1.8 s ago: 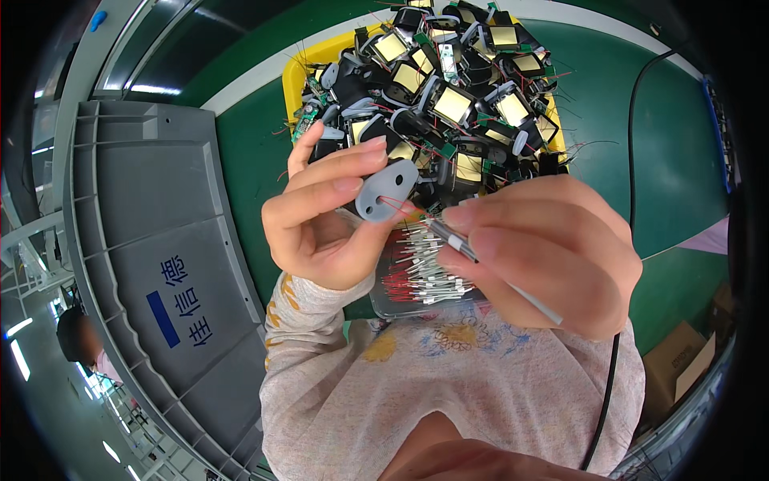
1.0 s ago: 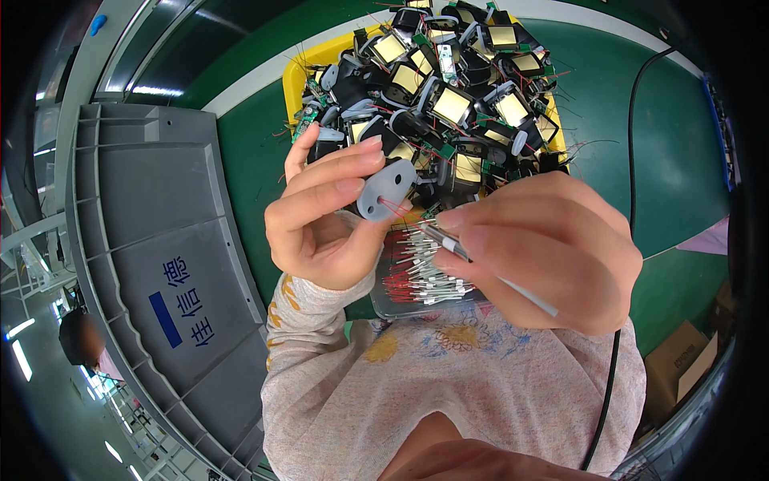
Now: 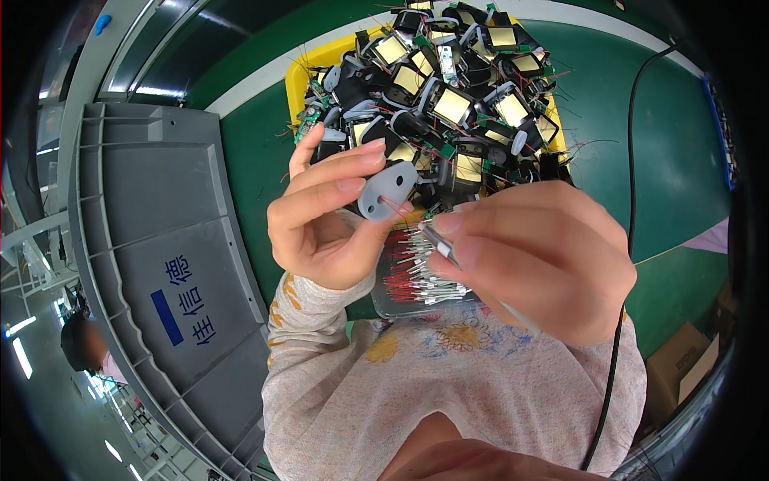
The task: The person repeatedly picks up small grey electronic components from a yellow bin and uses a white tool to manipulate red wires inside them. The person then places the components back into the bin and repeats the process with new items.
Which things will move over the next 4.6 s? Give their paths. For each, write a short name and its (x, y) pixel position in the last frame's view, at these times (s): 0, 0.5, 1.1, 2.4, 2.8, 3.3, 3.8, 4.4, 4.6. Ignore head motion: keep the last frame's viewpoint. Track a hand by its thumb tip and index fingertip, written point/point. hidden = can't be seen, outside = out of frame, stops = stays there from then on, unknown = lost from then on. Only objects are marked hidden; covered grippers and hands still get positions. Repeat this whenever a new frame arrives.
black housing with grey oval cap: (387, 191) hidden hidden (380, 230) (371, 200) (350, 156) (349, 186) (268, 39) (307, 12)
white probe with red wires: (446, 249) (446, 252) (449, 247) (404, 227) (401, 196) (366, 102) (362, 119) (287, 3) outside
right hand: (436, 253)/(476, 243) (433, 252)/(480, 244) (435, 252)/(484, 237) (467, 222)/(439, 207) (447, 187)/(438, 177) (390, 132)/(390, 57) (386, 140)/(432, 91) (544, 108)/(552, 48) (571, 135)/(566, 117)

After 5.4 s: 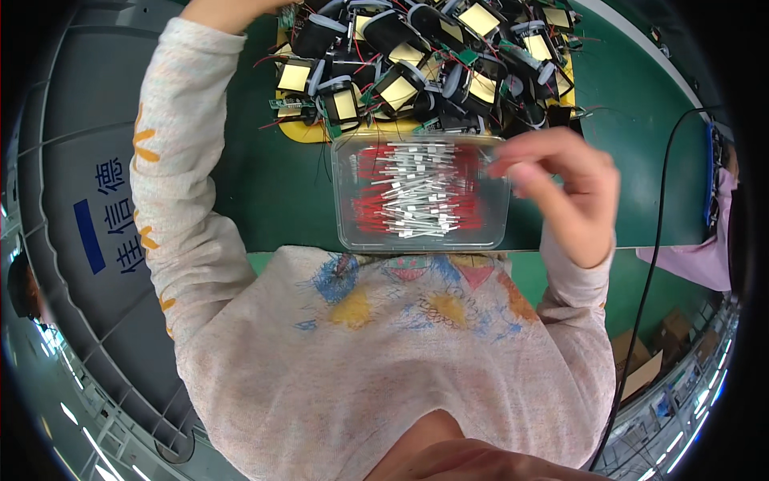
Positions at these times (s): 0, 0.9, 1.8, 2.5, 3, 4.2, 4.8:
black housing with grey oval cap: hidden (421, 1) outside outside (450, 86) (440, 42) (424, 33)
white probe with red wires: hidden hidden (596, 31) outside (524, 6) (608, 97) (533, 80)
left hand: outside (431, 70)/outside (413, 18)/outside outside (440, 129)/(477, 61) (440, 62)/outside (414, 49)/outside
right hand: (517, 166)/(508, 158) (439, 201)/(438, 182) (631, 29)/(572, 5) outside (544, 23)/outside (571, 106)/(627, 68) (511, 106)/(593, 73)

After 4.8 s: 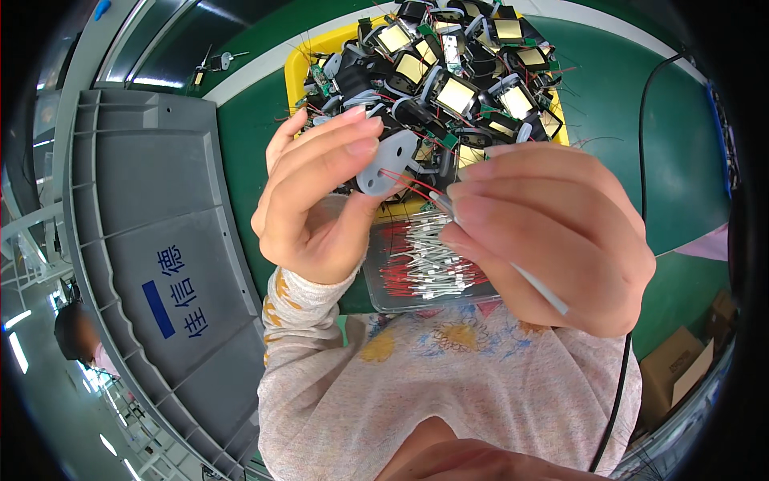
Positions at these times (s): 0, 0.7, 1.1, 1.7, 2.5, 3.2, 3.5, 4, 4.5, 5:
black housing with grey oval cap: (387, 164) (383, 169) (383, 175) (384, 176) (392, 183) (386, 194) (395, 186) (390, 203) (396, 194) (345, 137)
white probe with red wires: (454, 209) (438, 212) (439, 208) (436, 211) (469, 229) (418, 191) (435, 171) (420, 202) (422, 186) (357, 68)
left hand: (387, 170)/(360, 145) (385, 179)/(351, 145) (384, 182)/(354, 148) (388, 180)/(358, 152) (400, 184)/(378, 148) (416, 219)/(366, 161) (413, 212)/(371, 169) (409, 229)/(365, 206) (413, 205)/(373, 195) (356, 151)/(327, 148)
right hand: (452, 220)/(487, 204) (445, 227)/(480, 219) (452, 233)/(476, 209) (445, 233)/(466, 209) (439, 217)/(445, 192) (453, 195)/(443, 172) (466, 170)/(456, 145) (459, 211)/(434, 191) (453, 184)/(441, 169) (385, 100)/(378, 18)

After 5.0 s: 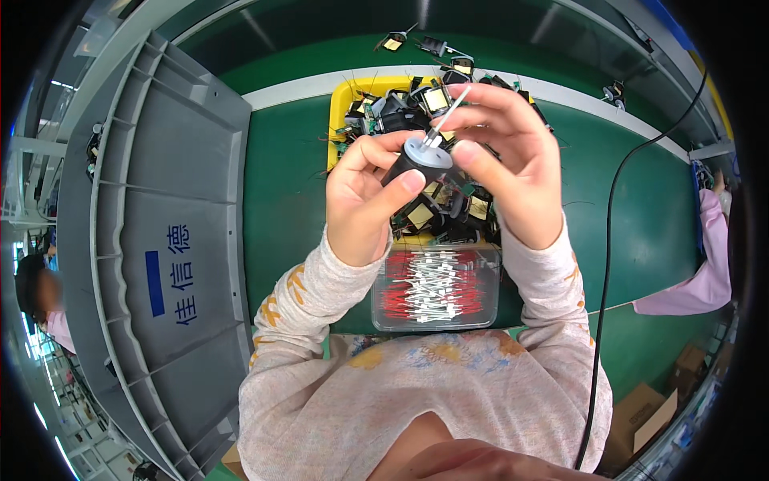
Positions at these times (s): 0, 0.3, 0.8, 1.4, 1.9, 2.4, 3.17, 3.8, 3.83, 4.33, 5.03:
black housing with grey oval cap: (419, 165) (416, 171) (349, 73) (370, 54) (370, 54) (370, 54) (370, 54) hidden hidden hidden hidden
white probe with red wires: (442, 120) (440, 116) (369, 41) hidden hidden hidden hidden hidden hidden hidden hidden
black housing with grey oval cap: hidden hidden hidden hidden hidden (424, 169) (423, 202) stops
white probe with red wires: hidden hidden hidden hidden hidden hidden (496, 242) (503, 220) (504, 220) (493, 229) (476, 238)
left hand: (416, 178)/(393, 170) (424, 188)/(397, 180) (346, 82)/(334, 80) (384, 77)/(388, 52) (409, 94)/(403, 75) (434, 154)/(435, 118) (433, 226)/(429, 180) (431, 219)/(420, 165) (430, 218)/(419, 165) (438, 216)/(416, 171) (437, 206)/(418, 177)
right hand: (457, 147)/(463, 91) (430, 152)/(441, 101) (545, 161)/(572, 101) (547, 197)/(548, 198) (530, 269)/(532, 263) (458, 278)/(456, 271) (492, 262)/(490, 221) (483, 223)/(516, 201) (480, 226)/(514, 202) (469, 237)/(504, 207) (459, 241)/(495, 221)

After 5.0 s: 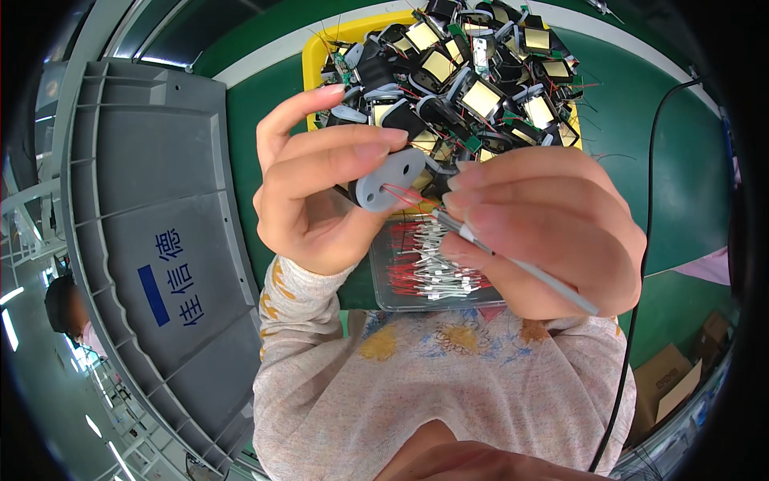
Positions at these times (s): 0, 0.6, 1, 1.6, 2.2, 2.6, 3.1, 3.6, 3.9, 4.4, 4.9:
black housing with grey oval cap: (388, 180) (386, 184) (386, 187) (390, 182) (395, 183) (391, 208) (390, 214) (388, 222) (391, 224) (368, 129) (365, 159)
white probe with red wires: (469, 233) (460, 250) (463, 256) (452, 245) (469, 240) (425, 214) (431, 203) (416, 221) (419, 226) (389, 73) (388, 92)
left hand: (421, 179)/(375, 150) (424, 192)/(366, 153) (424, 194)/(367, 155) (424, 190)/(369, 156) (408, 174)/(380, 149) (417, 238)/(363, 160) (420, 239)/(388, 178) (419, 261)/(390, 190) (417, 263)/(400, 190) (377, 152)/(356, 95) (400, 180)/(352, 119)
right hand: (450, 230)/(491, 216) (428, 240)/(495, 228) (426, 244)/(491, 239) (413, 249)/(473, 242) (434, 214)/(447, 194) (457, 212)/(456, 189) (459, 203)/(457, 175) (469, 253)/(443, 213) (452, 229)/(440, 205) (519, 56)/(465, 41) (395, 128)/(402, 111)

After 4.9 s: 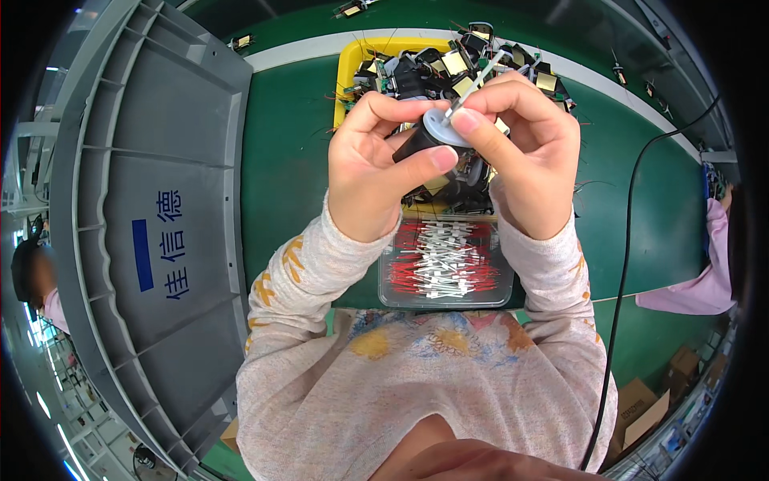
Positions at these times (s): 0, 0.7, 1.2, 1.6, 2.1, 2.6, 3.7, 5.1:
black housing with grey oval cap: (434, 136) (302, 23) hidden hidden hidden (346, 20) (346, 20) hidden
white probe with red wires: (470, 89) outside hidden hidden hidden (324, 22) (324, 22) hidden
black housing with grey oval cap: hidden hidden hidden hidden (408, 95) (409, 101) (451, 112) (453, 136)
white probe with red wires: hidden hidden hidden hidden hidden (551, 178) (568, 151) (517, 179)
left hand: (448, 165)/(416, 109) (294, 11)/(295, 13) (409, 79)/(401, 58) (408, 103)/(406, 77) (392, 105)/(418, 80) (396, 97)/(405, 79) (448, 128)/(445, 83) (452, 142)/(444, 107)
right hand: (456, 120)/(461, 110) (583, 164)/(596, 115) (589, 173)/(589, 134) (473, 265)/(473, 253) (449, 271)/(448, 259) (555, 178)/(541, 153) (553, 166)/(580, 139) (502, 191)/(547, 168)

